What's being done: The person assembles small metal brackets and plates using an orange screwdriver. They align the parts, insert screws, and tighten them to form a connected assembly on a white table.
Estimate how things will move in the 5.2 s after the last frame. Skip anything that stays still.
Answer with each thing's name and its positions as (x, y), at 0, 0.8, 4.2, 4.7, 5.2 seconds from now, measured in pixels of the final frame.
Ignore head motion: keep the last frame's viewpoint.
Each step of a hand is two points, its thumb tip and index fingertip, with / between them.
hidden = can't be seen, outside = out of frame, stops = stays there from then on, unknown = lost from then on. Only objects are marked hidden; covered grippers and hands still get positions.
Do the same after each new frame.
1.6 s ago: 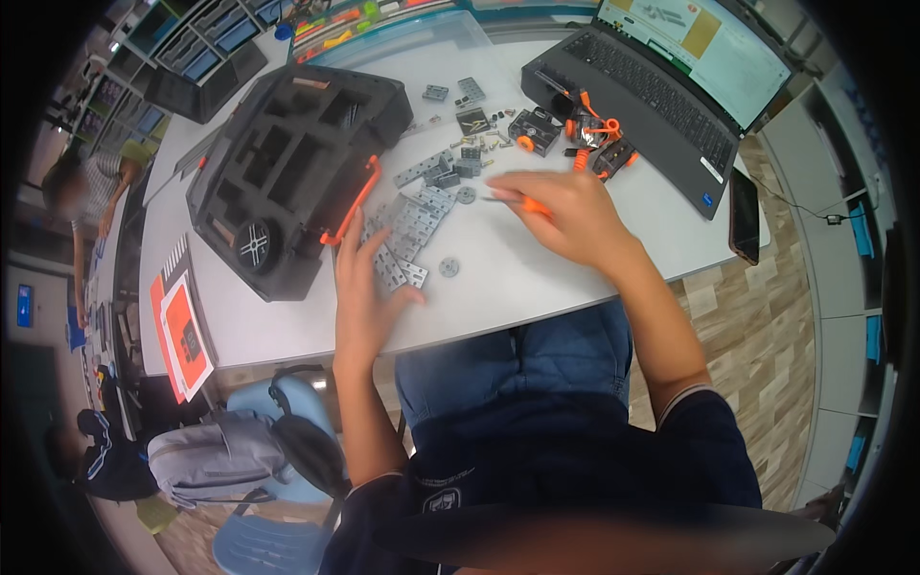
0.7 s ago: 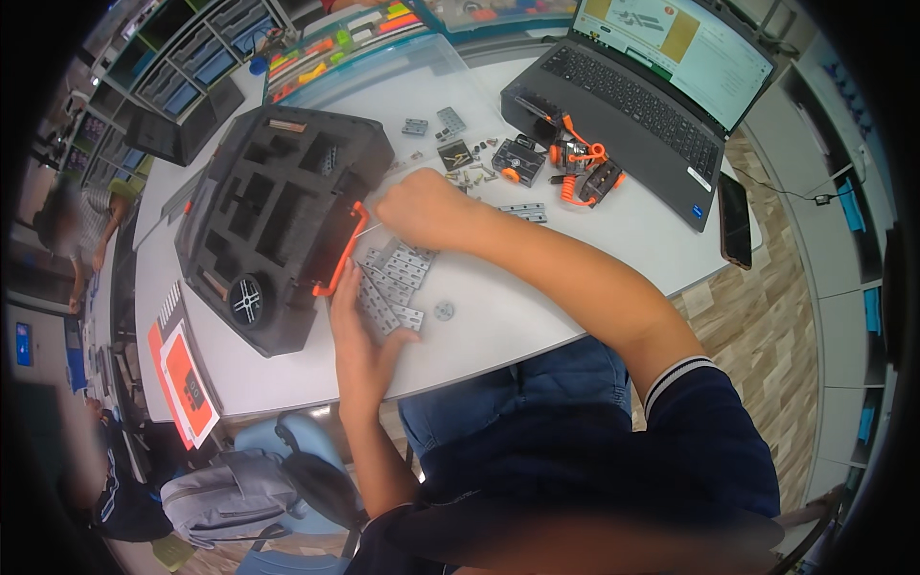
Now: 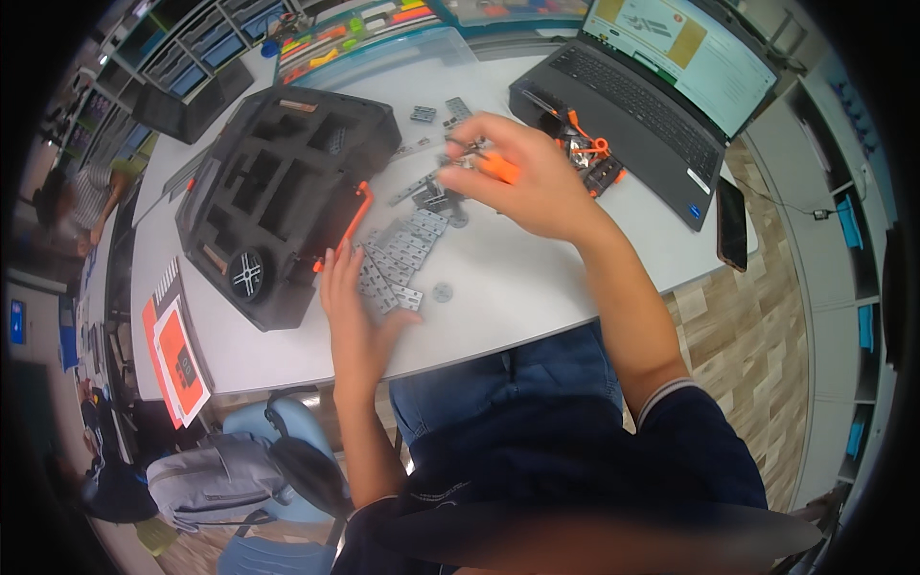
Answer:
orange-handled screwdriver: (493, 165) (566, 240) (777, 403) (765, 468) (754, 478)
long narrow grey perforated beam: (460, 164) (507, 253) (503, 265) stops
left hand: (415, 309)/(359, 252) (497, 280)/(487, 260) outside outside outside
right hand: (446, 184)/(456, 161) (527, 243)/(526, 228) (807, 436)/(865, 378) unknown

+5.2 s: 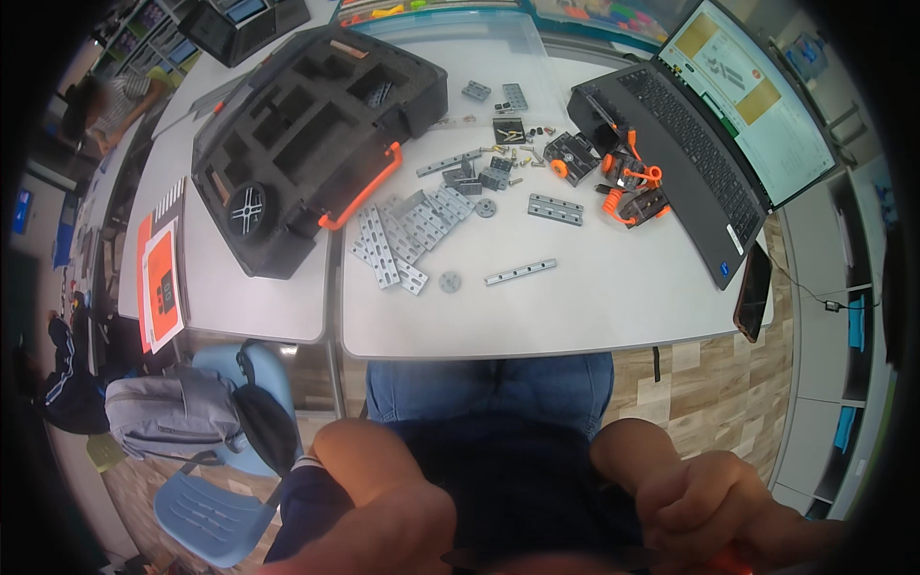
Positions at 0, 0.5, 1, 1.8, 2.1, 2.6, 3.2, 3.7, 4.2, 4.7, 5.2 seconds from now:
orange-handled screwdriver: (726, 565) (758, 254) (584, 181) (533, 180) (563, 173) (561, 188) (552, 205) (537, 223) (534, 229) (549, 217) (550, 201)
long narrow grey perforated beam: (520, 272) (520, 272) (520, 272) (520, 272) (549, 270) (539, 274) (518, 276) (514, 275) (512, 275) (517, 274) (523, 273)
small grey angle bracket: (494, 178) (494, 178) (494, 178) (511, 178) (527, 170) (515, 196) (518, 240) (507, 251) (501, 246) (500, 238) (496, 238)

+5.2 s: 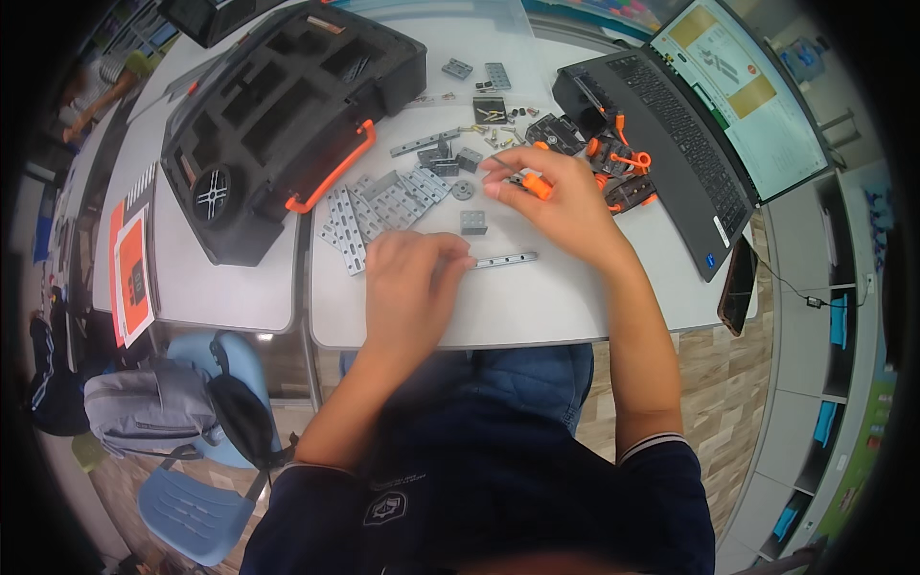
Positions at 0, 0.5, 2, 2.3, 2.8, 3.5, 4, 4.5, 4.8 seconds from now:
orange-handled screwdriver: (532, 184) (539, 178) (581, 206) (576, 213) (572, 215) (589, 200) (593, 198) (586, 174) (530, 123)
small grey angle bracket: (469, 160) (469, 160) (517, 203) (516, 221) stops
left hand: (463, 261)/(460, 251) (467, 267)/(467, 258) (460, 256)/(463, 229) (457, 255)/(461, 232) (459, 257)/(461, 237) (461, 258)/(462, 237) (477, 278)/(462, 249) (484, 279)/(463, 246) (484, 278)/(462, 244)
right hand: (492, 193)/(489, 171) (497, 178)/(500, 162) (534, 209)/(537, 196) (531, 224)/(535, 210) (532, 227)/(535, 216) (542, 199)/(544, 195) (548, 190)/(550, 190) (542, 159)/(552, 158) (503, 129)/(511, 121)

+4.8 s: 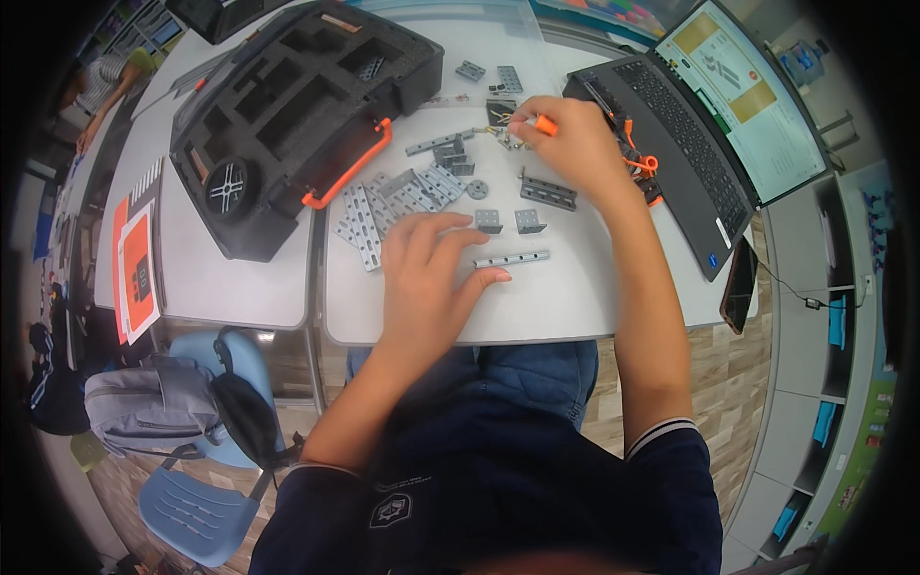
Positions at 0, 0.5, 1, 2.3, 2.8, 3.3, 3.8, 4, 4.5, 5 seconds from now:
orange-handled screwdriver: (542, 125) (513, 152) (542, 146) (526, 167) (527, 168) (526, 169) (528, 161) (532, 160) (539, 152) (540, 150)
small grey angle bracket: (487, 220) (492, 218) (490, 233) (497, 203) (494, 204) (498, 208) (500, 201) stops
left hand: (498, 276)/(477, 242) (485, 238)/(485, 211) (475, 236)/(482, 225) (470, 194)/(474, 184) stops
right hand: (516, 131)/(523, 123) (516, 154)/(519, 145) (523, 141)/(533, 138) (493, 180)/(500, 184) (494, 183)/(505, 189) (494, 183)/(503, 189) (493, 176)/(500, 182) (494, 175)/(499, 180) (495, 186)/(493, 163) (500, 180)/(497, 155)

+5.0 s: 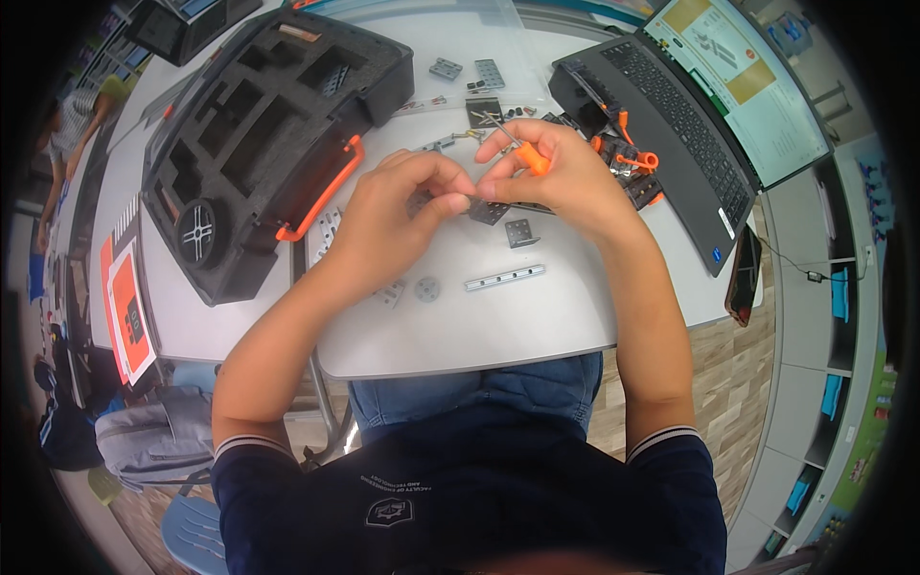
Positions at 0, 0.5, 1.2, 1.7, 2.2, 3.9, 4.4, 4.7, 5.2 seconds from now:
orange-handled screwdriver: (528, 155) (528, 153) (531, 158) (545, 152) (565, 166) (563, 164) (565, 157) stops
long narrow grey perforated beam: (505, 277) (505, 277) (505, 277) (505, 277) (505, 277) (491, 186) (491, 175) stops
small grey angle bracket: (487, 211) (488, 213) (487, 213) (474, 190) (465, 168) (474, 174) (470, 167) (465, 162) (464, 162)
small brass standoff screw: hidden hidden (468, 211) (456, 196) (446, 177) (462, 184) hidden hidden hidden
right hand: (486, 192)/(481, 163) (485, 194)/(486, 159) (487, 194)/(487, 172) (499, 162)/(489, 161) (513, 192)/(516, 188) (510, 183)/(496, 174) (512, 175)/(497, 161) (516, 168)/(502, 153) (514, 173)/(503, 155)

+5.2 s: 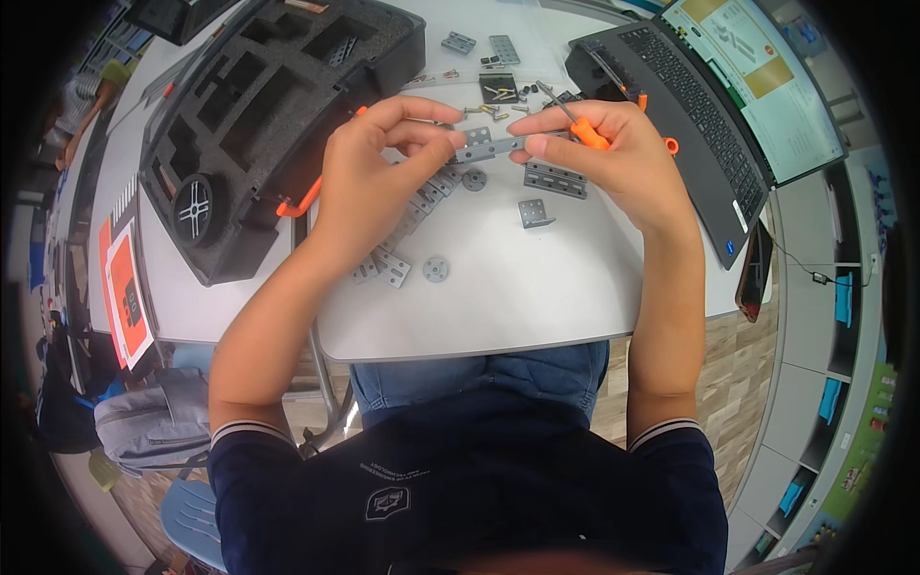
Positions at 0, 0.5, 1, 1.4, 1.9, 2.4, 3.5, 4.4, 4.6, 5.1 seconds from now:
orange-handled screwdriver: (584, 132) (583, 132) (581, 131) (585, 128) (582, 135) (582, 133) (583, 129) (558, 136) (553, 139) (544, 143)
long narrow grey perforated beam: (503, 147) (503, 147) (501, 145) (501, 137) (503, 135) (501, 136) (502, 147) (503, 161) (503, 164) (505, 177)
small brass standoff screw: hidden hidden (472, 153) (480, 145) (467, 138) (460, 139) (451, 142) (452, 145) (453, 149) (460, 156)
left hand: (458, 142)/(454, 123) (460, 142)/(452, 123) (457, 136)/(451, 112) (473, 155)/(456, 108) (462, 142)/(443, 98) (454, 138)/(443, 103) (448, 136)/(458, 116) (452, 135)/(461, 121) (452, 143)/(462, 124) (458, 151)/(469, 136)
right hand: (530, 150)/(519, 131) (529, 151)/(518, 132) (525, 149)/(521, 130) (533, 143)/(528, 130) (529, 149)/(526, 135) (522, 153)/(523, 135) (528, 128)/(525, 127) (521, 152)/(540, 140) (515, 159)/(541, 152) (523, 140)/(540, 138)

